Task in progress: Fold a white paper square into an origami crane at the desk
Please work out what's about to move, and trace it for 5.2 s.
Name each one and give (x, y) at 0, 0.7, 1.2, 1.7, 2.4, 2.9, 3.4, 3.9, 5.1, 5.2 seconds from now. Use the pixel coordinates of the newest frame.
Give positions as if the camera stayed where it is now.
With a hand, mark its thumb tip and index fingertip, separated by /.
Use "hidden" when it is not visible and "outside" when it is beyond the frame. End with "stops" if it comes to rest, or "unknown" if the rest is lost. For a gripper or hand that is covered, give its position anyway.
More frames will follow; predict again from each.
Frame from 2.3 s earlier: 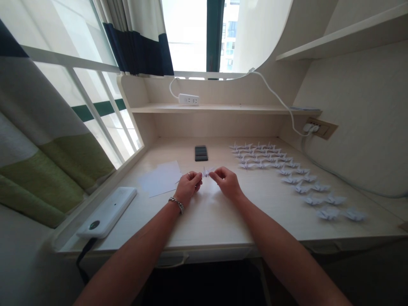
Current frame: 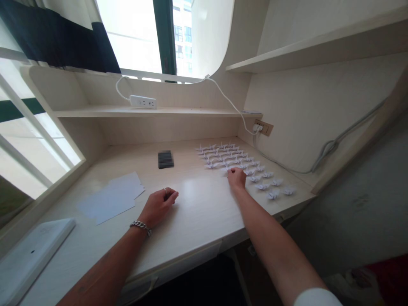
white paper square: (112, 202) (112, 202) (112, 202) (112, 202) (112, 202) (113, 204) (114, 203) (115, 204) (166, 205) (166, 208)
left hand: (178, 193)/(176, 199) (178, 194)/(176, 200) (178, 193)/(176, 200) (177, 194)/(176, 200) (154, 211)/(157, 209) (123, 208)/(106, 210) (122, 210)/(111, 200) (121, 210)/(115, 199) (145, 220)/(144, 214) (145, 221)/(146, 214)
right hand: (230, 170)/(228, 171) (232, 171)/(231, 171) (232, 171)/(231, 171) (230, 173)/(232, 172) (184, 188)/(186, 189) (184, 190)/(187, 192) (184, 191)/(186, 193) (184, 192)/(186, 193) (180, 199)/(183, 204) (181, 200)/(183, 205)

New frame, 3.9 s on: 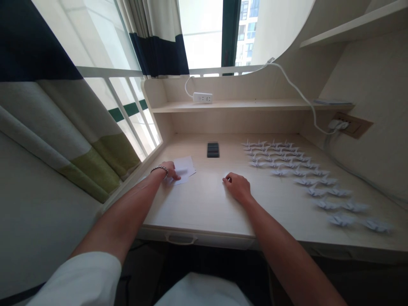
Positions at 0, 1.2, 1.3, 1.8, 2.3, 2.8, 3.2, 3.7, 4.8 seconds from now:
white paper square: (177, 174) (211, 186) (211, 188) (220, 203) (219, 208) (219, 202) stops
left hand: (180, 179)/(176, 170) (194, 191)/(194, 187) (194, 192)/(195, 187) (210, 211)/(216, 213) (213, 217)/(216, 217) (211, 199)/(208, 197) stops
right hand: (225, 179)/(227, 181) (222, 184)/(223, 190) (222, 185)/(223, 191) (229, 198)/(227, 200) (229, 219)/(224, 218) (228, 204)/(231, 199) (228, 204)/(234, 204) stops

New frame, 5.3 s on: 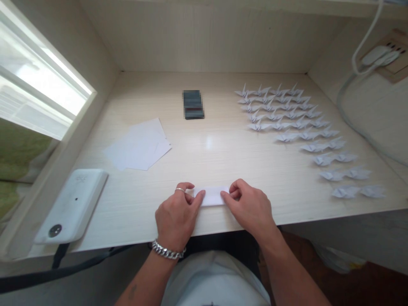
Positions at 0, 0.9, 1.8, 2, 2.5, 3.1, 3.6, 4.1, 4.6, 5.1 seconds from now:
white paper square: (212, 196) (212, 197) (212, 197) (213, 197) (207, 198) (205, 197) (205, 198) (215, 201) (198, 208) (216, 204)
left hand: (200, 193)/(192, 189) (200, 191)/(192, 190) (201, 191)/(194, 196) (201, 192)/(194, 197) (201, 193)/(195, 196) (200, 199)/(195, 193) (201, 221)/(208, 207) (213, 229)/(215, 209) (186, 237)/(190, 215) (206, 225)/(206, 216)
right hand: (226, 193)/(231, 196) (226, 193)/(231, 195) (226, 193)/(232, 195) (226, 193)/(233, 195) (221, 202)/(206, 201) (207, 214)/(203, 199) (207, 215)/(203, 199) (226, 226)/(227, 203) (199, 238)/(203, 210) (232, 230)/(231, 209)

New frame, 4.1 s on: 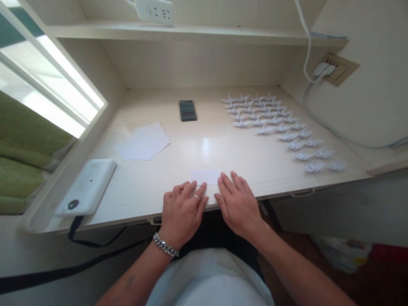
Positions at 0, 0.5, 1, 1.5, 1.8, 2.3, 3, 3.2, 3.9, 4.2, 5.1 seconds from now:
white paper square: (207, 178) (192, 182) (207, 179) (211, 178) (204, 171) (199, 153) (193, 150) (197, 152) (202, 152) (196, 142) (188, 148)
left hand: (205, 199)/(207, 185) (183, 205)/(186, 190) (199, 193)/(199, 191) (204, 187)/(204, 188) (197, 161)/(198, 163) (195, 147)/(193, 150) (190, 141)/(190, 145) (195, 144)/(195, 147) (197, 147)/(195, 152) (190, 138)/(189, 143) (194, 141)/(193, 138)
right hand: (216, 196)/(216, 180) (194, 206)/(197, 186) (221, 199)/(220, 185) (213, 188)/(212, 182) (212, 165)/(210, 170) (205, 145)/(206, 151) (211, 142)/(211, 145) (201, 144)/(202, 147) (205, 144)/(206, 146) (203, 137)/(204, 140) (201, 141)/(197, 137)

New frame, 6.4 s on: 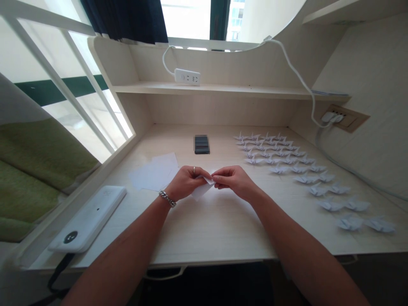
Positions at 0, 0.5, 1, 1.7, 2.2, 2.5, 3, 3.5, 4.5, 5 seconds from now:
left hand: (211, 179)/(211, 179) (203, 173)/(208, 170) (210, 176)/(210, 175) (211, 176)/(211, 175) (210, 178)/(210, 175) (211, 178)/(211, 175) (206, 183)/(207, 168) (211, 174)/(209, 174) (210, 174)/(209, 170) (208, 174)/(209, 170)

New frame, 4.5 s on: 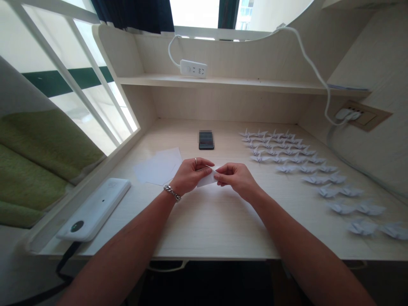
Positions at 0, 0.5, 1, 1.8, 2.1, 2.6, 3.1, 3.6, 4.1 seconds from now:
right hand: (214, 175)/(216, 174) (214, 175)/(215, 175) (215, 175)/(215, 176) (215, 175)/(215, 176) (215, 174)/(216, 175) (216, 173)/(216, 168) (219, 171)/(218, 167) stops

